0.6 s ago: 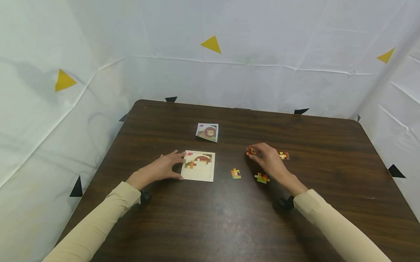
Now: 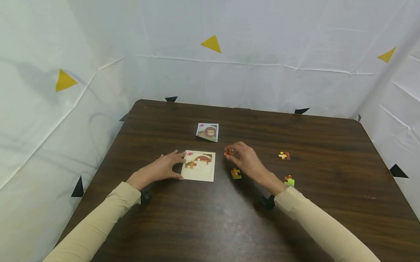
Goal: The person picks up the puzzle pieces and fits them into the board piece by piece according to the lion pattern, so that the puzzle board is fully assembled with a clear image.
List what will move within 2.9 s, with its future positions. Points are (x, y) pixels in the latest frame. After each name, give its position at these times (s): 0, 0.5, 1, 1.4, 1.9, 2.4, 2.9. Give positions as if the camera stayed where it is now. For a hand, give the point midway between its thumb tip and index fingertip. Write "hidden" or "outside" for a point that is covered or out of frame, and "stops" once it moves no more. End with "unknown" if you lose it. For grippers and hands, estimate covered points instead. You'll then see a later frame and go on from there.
red-brown and yellow lion face puzzle piece: (230, 152) (215, 157) (204, 161) (198, 163) (196, 165) (196, 165) (199, 165)
right hand: (227, 153) (214, 158) (204, 162) (199, 165) (197, 167) (198, 167) (206, 162)

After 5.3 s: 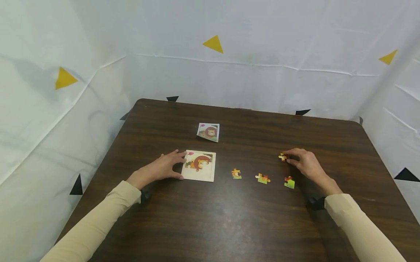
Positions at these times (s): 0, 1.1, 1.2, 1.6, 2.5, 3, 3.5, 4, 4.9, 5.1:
yellow and dark red puzzle piece: (283, 157) (273, 149) (270, 149) (254, 148) (218, 160) (210, 163) (206, 165) stops
right hand: (283, 156) (274, 150) (270, 149) (255, 150) (220, 159) (213, 163) (210, 166) (209, 167) (209, 164) (216, 163)

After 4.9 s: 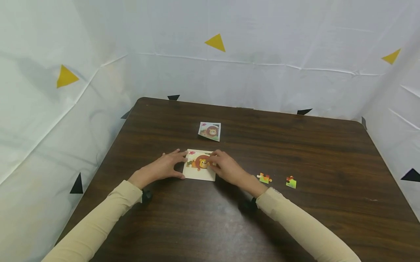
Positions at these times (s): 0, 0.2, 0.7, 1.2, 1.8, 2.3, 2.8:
orange and green lion cub puzzle piece: hidden hidden (237, 173) (237, 174) (234, 173) (228, 165) (221, 156)
right hand: (210, 163) (218, 162) (238, 169) (236, 171) (234, 172) (228, 165) (220, 155)

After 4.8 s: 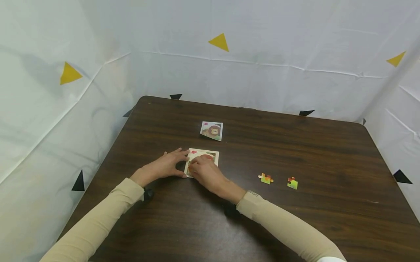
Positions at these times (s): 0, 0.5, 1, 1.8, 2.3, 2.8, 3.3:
right hand: (193, 170) (192, 171) (192, 171) (193, 170) (192, 168) (198, 160) (219, 151)

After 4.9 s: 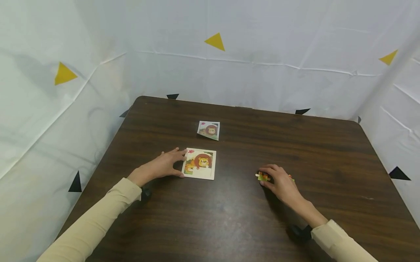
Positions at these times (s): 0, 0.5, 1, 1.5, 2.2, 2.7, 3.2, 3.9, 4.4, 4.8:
orange and green puzzle piece with side tabs: (262, 177) (262, 177) (259, 174) (244, 166) (222, 161) (210, 162) (203, 164) (196, 168) (196, 171) (195, 172)
right hand: (259, 174) (259, 175) (256, 172) (244, 165) (223, 162) (212, 162) (205, 164) (197, 169) stops

